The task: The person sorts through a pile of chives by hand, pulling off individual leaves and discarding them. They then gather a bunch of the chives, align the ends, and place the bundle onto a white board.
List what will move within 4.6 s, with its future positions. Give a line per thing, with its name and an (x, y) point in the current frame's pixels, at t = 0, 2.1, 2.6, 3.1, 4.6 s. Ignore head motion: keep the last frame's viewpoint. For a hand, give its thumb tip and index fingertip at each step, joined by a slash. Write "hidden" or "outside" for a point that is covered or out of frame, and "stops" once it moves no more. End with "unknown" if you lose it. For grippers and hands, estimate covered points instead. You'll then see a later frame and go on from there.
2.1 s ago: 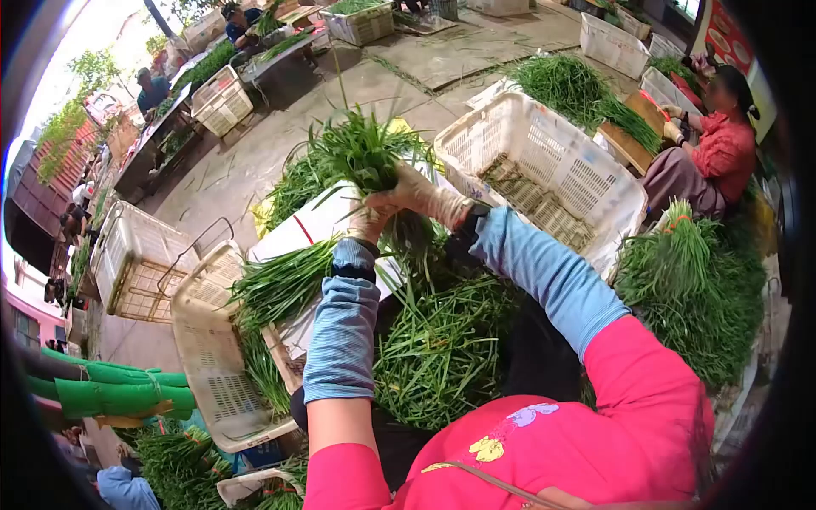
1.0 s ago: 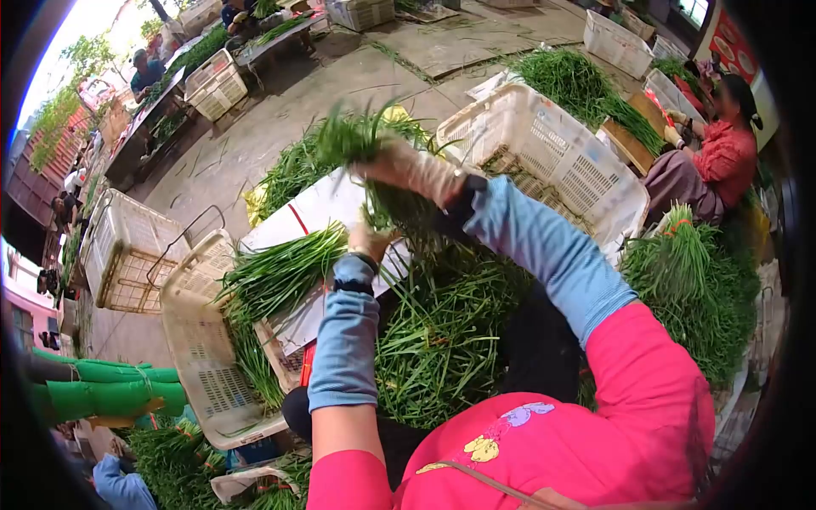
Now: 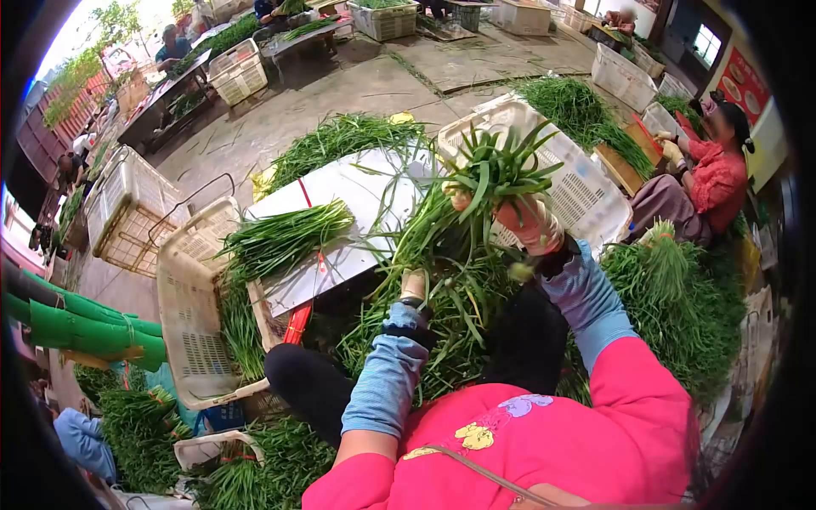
large bunch of green chives: (462, 204) (464, 240) (469, 243) (476, 237) (479, 230)
left hand: (432, 271)/(429, 256) (437, 295)/(438, 285) (432, 306)/(431, 296) (420, 316)/(431, 290) (378, 288)/(397, 300)
right hand: (485, 183)/(462, 179) (491, 199)/(492, 204) (496, 223)/(492, 222) (543, 155)/(541, 164) (543, 147)/(542, 156)

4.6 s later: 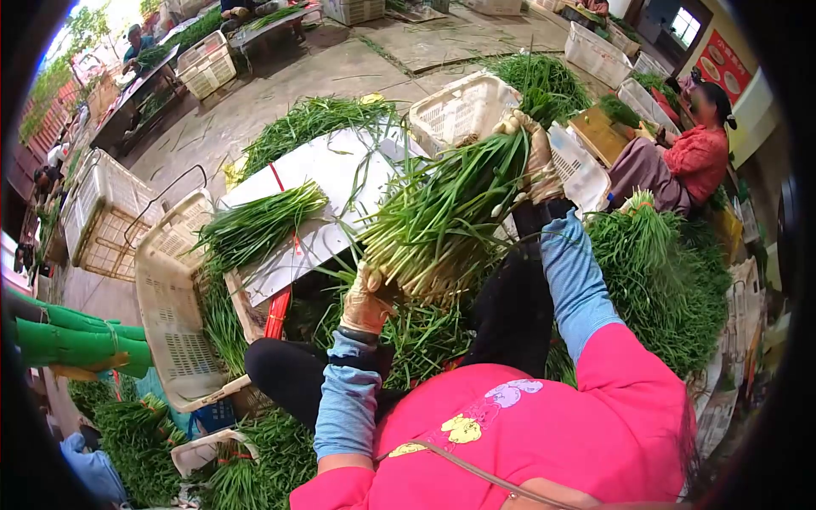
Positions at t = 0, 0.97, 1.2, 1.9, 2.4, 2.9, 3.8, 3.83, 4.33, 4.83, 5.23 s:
large bunch of green chives: (456, 198) (460, 199) (465, 199) (445, 201) (454, 202) (459, 199) (513, 129) (517, 127) (457, 182) (459, 186) (464, 195)
left hand: (357, 264)/(376, 274) (399, 273)/(401, 267) (383, 269)/(383, 257) (408, 287)/(409, 267) (400, 278)/(421, 259) (412, 291)/(420, 269) (389, 314)/(392, 320) (387, 317)/(390, 321) (437, 269)/(430, 255) (408, 279)/(411, 277) (411, 268)/(420, 250)
right hand: (518, 112)/(518, 121) (494, 126)/(488, 131) (498, 127)/(492, 131) (506, 110)/(504, 122) (502, 120)/(500, 129) (506, 107)/(504, 119) (584, 70)/(579, 81) (586, 71)/(581, 82) (517, 101)/(513, 111) (525, 99)/(521, 113) (522, 107)/(522, 117)

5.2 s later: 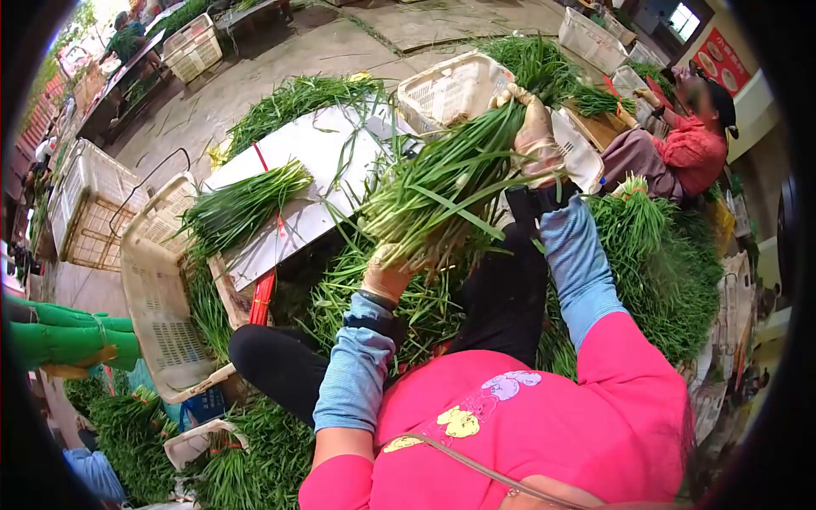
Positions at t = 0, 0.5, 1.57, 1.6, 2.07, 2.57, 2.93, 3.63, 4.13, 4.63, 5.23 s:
large bunch of green chives: (453, 172) (451, 183) (460, 176) (461, 177) (453, 174) (460, 177) (497, 134) (469, 150) (472, 154) (468, 157) (493, 122)
left hand: (397, 249)/(407, 230) (411, 279)/(414, 256) (409, 272)/(419, 249) (409, 272)/(416, 247) (399, 249)/(406, 247) (389, 257)/(397, 262) (368, 319)/(355, 319) (414, 246)/(413, 251) (422, 243)/(421, 231) (414, 250)/(421, 249) (366, 313)/(365, 313)
right hand: (516, 82)/(515, 93) (499, 90)/(500, 100) (516, 85)/(513, 94) (516, 85)/(514, 95) (506, 92)/(506, 99) (518, 91)/(516, 102) (570, 69)/(565, 80) (528, 70)/(523, 84) (535, 74)/(529, 89) (525, 74)/(520, 85) (565, 59)/(560, 70)

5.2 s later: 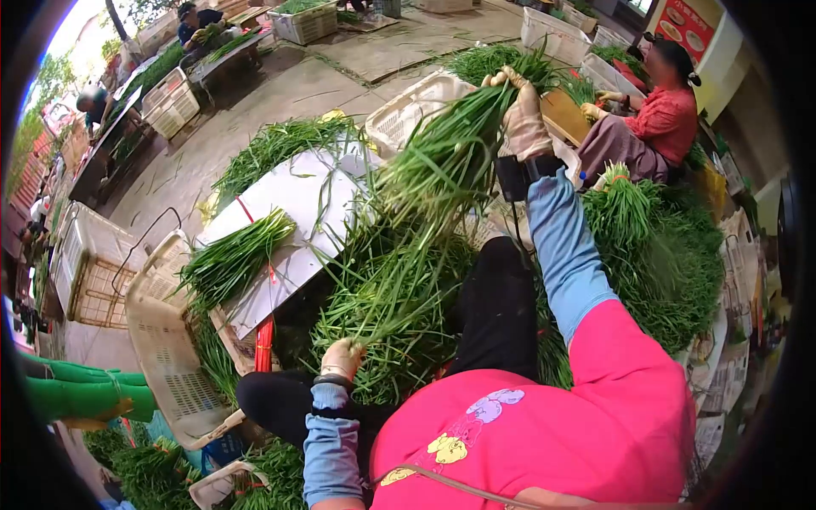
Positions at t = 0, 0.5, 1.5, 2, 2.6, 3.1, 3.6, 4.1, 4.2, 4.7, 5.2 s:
large bunch of green chives: (449, 147) (458, 145) (445, 164) (451, 166) (413, 182) (420, 185) (429, 198) (429, 200) (430, 202) (431, 191) (423, 208)
left hand: (361, 346)/(361, 347) (445, 265)/(418, 234) (412, 258)/(404, 256) (401, 293)/(395, 299) (357, 279)/(378, 255) (358, 280)/(370, 276) (387, 269)/(380, 253) (383, 285)/(386, 278) (379, 284)/(385, 281) (362, 296)/(367, 295) (408, 302)/(417, 285)
right hand: (509, 67)/(506, 80) (509, 61)/(502, 75) (483, 75)/(474, 94) (498, 69)/(490, 88) (474, 70)/(472, 77) (466, 77)/(460, 88) (458, 95)/(453, 110) (461, 99)/(454, 118) (462, 99)/(456, 118) (475, 88)/(470, 104) (458, 102)/(453, 118)

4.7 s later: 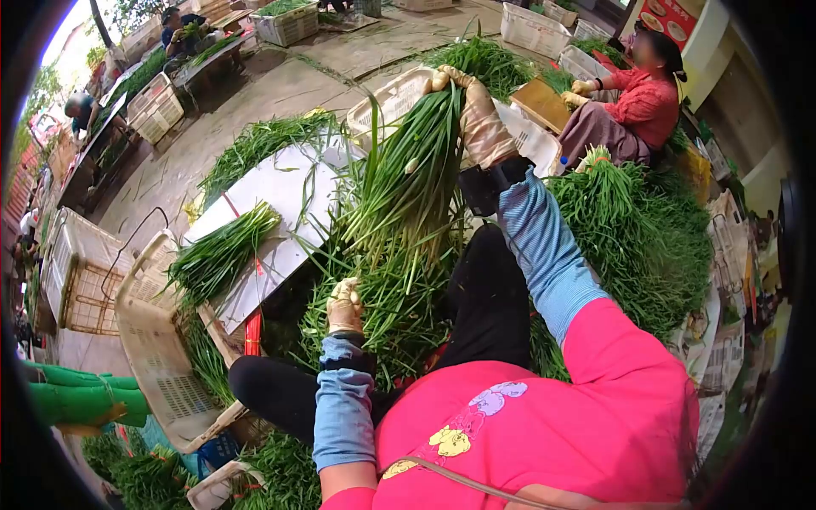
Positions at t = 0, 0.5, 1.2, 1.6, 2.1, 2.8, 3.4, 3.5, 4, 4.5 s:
large bunch of green chives: (411, 166) (403, 182) (401, 184) (399, 175) (411, 141) (396, 157) (381, 166) (379, 169) (375, 172) (379, 188)
left hand: (347, 279)/(353, 278) (394, 285)/(403, 267) (386, 289)/(389, 270) (383, 286)/(383, 272) (382, 301)/(386, 302) (411, 268)/(396, 245) (380, 259)/(388, 255) (378, 261)/(385, 261) (415, 259)/(385, 249) (382, 282)/(374, 273)
right hand: (449, 66)/(445, 81) (434, 80)/(429, 94) (430, 84)/(424, 96) (422, 88)/(417, 102) (437, 62)/(429, 78) (432, 68)/(431, 72) (413, 74)/(409, 81) (410, 77)/(407, 84) (411, 83)/(403, 93) (401, 98)/(396, 113)

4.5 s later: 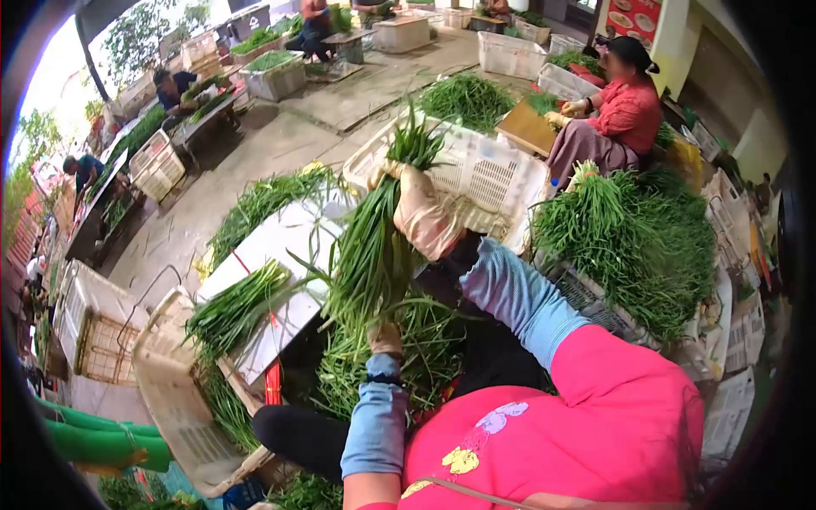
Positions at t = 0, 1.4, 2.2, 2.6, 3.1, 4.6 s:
large bunch of green chives: (376, 242) (429, 209) (390, 230) (382, 236) (398, 224) (332, 244)
left hand: (392, 324)/(384, 318) (347, 306)/(343, 312) (346, 295)/(340, 266) (325, 250)/(310, 248) (400, 313)/(406, 300) (327, 281)/(339, 275)
right hand: (387, 158)/(384, 173) (415, 177)/(417, 182) (386, 218)/(375, 217) (403, 213)/(401, 225) (414, 215)/(410, 218) (374, 190)/(373, 184)

